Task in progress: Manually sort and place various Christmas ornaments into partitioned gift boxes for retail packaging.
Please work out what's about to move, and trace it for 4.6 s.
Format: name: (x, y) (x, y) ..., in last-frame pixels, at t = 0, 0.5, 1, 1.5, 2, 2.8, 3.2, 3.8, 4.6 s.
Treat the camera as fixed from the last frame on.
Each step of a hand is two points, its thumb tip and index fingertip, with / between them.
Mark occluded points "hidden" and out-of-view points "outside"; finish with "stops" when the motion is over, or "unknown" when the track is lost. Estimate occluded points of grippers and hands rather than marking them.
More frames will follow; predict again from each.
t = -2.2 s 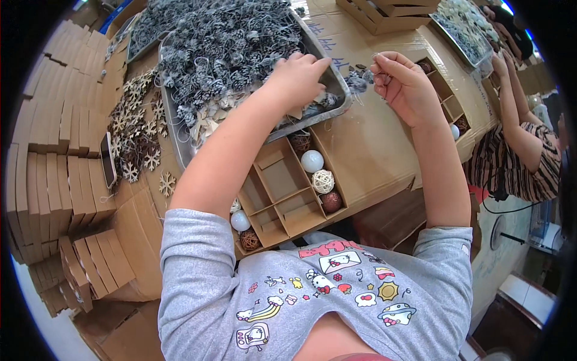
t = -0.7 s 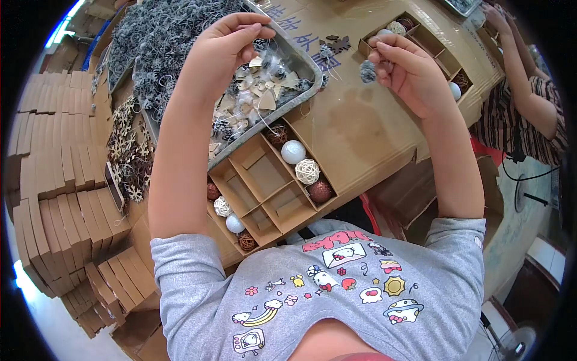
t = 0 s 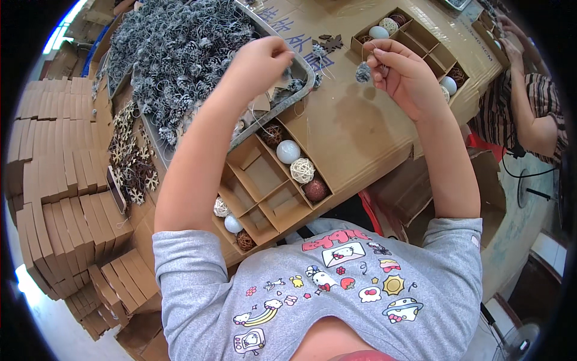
bunch of frosted pine cones: (363, 72) (358, 78) (279, 183) (194, 229) (185, 220) (204, 204) (207, 216) (218, 210) hidden
left hand: (289, 54)/(283, 57) (317, 70)/(313, 53) (257, 139)/(273, 105) (171, 183)/(155, 179) (165, 200)/(153, 200) (231, 187)/(230, 176) (230, 204)/(229, 194) (237, 212)/(230, 206) (275, 226)/(265, 215)
right hand: (379, 51)/(365, 46) (364, 67)/(353, 61) (305, 59)/(272, 51) (174, 175)/(157, 163) (177, 192)/(167, 176) (194, 190)/(184, 171) (221, 225)/(191, 188) (246, 214)/(220, 177) (285, 222)/(281, 217)

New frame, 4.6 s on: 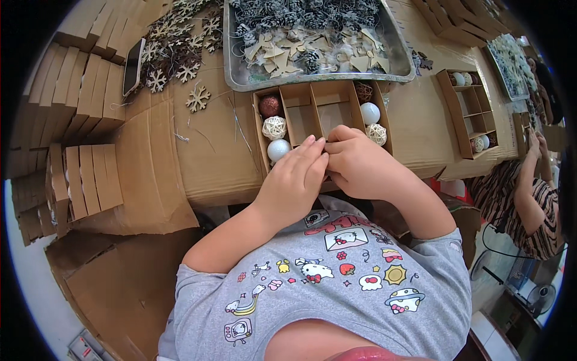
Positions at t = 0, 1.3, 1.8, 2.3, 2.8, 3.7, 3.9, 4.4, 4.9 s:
wooden angel with white wings: hidden hidden hidden hidden (264, 37) (293, 40) (299, 47) (285, 113) (308, 98)
left hand: (316, 176)/(324, 156) (319, 196)/(324, 144) (264, 136)/(234, 96) (206, 128)/(193, 104) (198, 122)/(192, 107) (299, 53)/(300, 52) (298, 68)/(296, 58) (283, 55)/(282, 50) (301, 136)/(298, 133)
right hand: (333, 175)/(332, 169) (502, 183)/(488, 183) (441, 164)/(444, 165) (307, 38)/(307, 29) (300, 41)/(299, 36) (343, 47)/(333, 21) (307, 66)/(301, 45) (303, 121)/(298, 101) (314, 97)/(319, 84)

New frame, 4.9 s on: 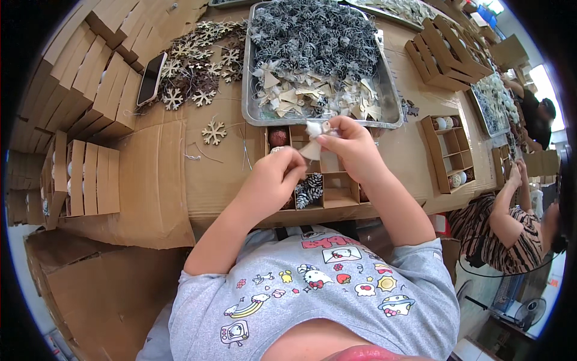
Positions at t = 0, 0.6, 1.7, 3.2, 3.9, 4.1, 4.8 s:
wooden angel with white wings: (316, 139) (302, 139) (303, 149) (303, 149) (303, 149) hidden hidden
wooden angel with white wings: hidden hidden hidden (318, 74) (306, 134) (309, 149) (284, 150)
left hand: (304, 170)/(301, 168) (291, 172)/(290, 166) (270, 143)/(270, 130) (310, 79)/(309, 89) (291, 141)/(294, 134) (302, 154)/(298, 146) (293, 154)/(284, 149)
right hand: (317, 138)/(322, 127) (300, 140)/(303, 131) (323, 92)/(326, 78) (315, 95)/(321, 63) (320, 99)/(324, 106) (298, 126)/(291, 143) (308, 159)/(303, 139)

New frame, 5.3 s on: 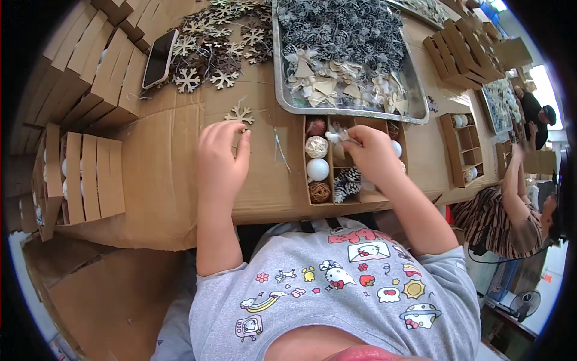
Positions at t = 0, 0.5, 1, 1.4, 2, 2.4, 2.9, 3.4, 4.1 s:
wooden snowflake: (239, 116) (239, 116) (239, 116) (224, 130) (238, 91) (290, 119) (334, 130) (307, 142) (317, 157)
wooden snowflake: hidden hidden hidden hidden (269, 89) (301, 111) (339, 129) (310, 141) (318, 157)
left hand: (248, 135)/(242, 125) (233, 131)/(230, 118) (242, 130)/(228, 116) (223, 138)/(216, 130) (237, 100)/(236, 84) (307, 126)/(307, 116) (313, 143)/(314, 137) (309, 148)/(307, 110) (308, 150)/(308, 122)
right hand: (347, 143)/(351, 137) (356, 150)/(358, 147) (350, 147)/(360, 142) (244, 57)/(250, 49) (243, 33)/(239, 46) (346, 73)/(334, 47) (415, 75)/(401, 68) (318, 139)/(316, 124) (325, 142)/(320, 134)

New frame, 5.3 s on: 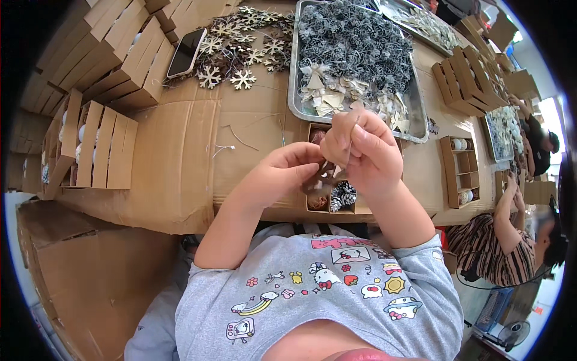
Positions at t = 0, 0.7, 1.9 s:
wooden snowflake: (320, 179) (312, 173) (231, 169)
wooden snowflake: (322, 178) (313, 173) (233, 168)
left hand: (313, 163)/(323, 152) (290, 138)/(310, 147) (227, 161)/(222, 150)
right hand: (359, 128)/(351, 142) (304, 123)/(304, 120) (277, 81)/(277, 79)

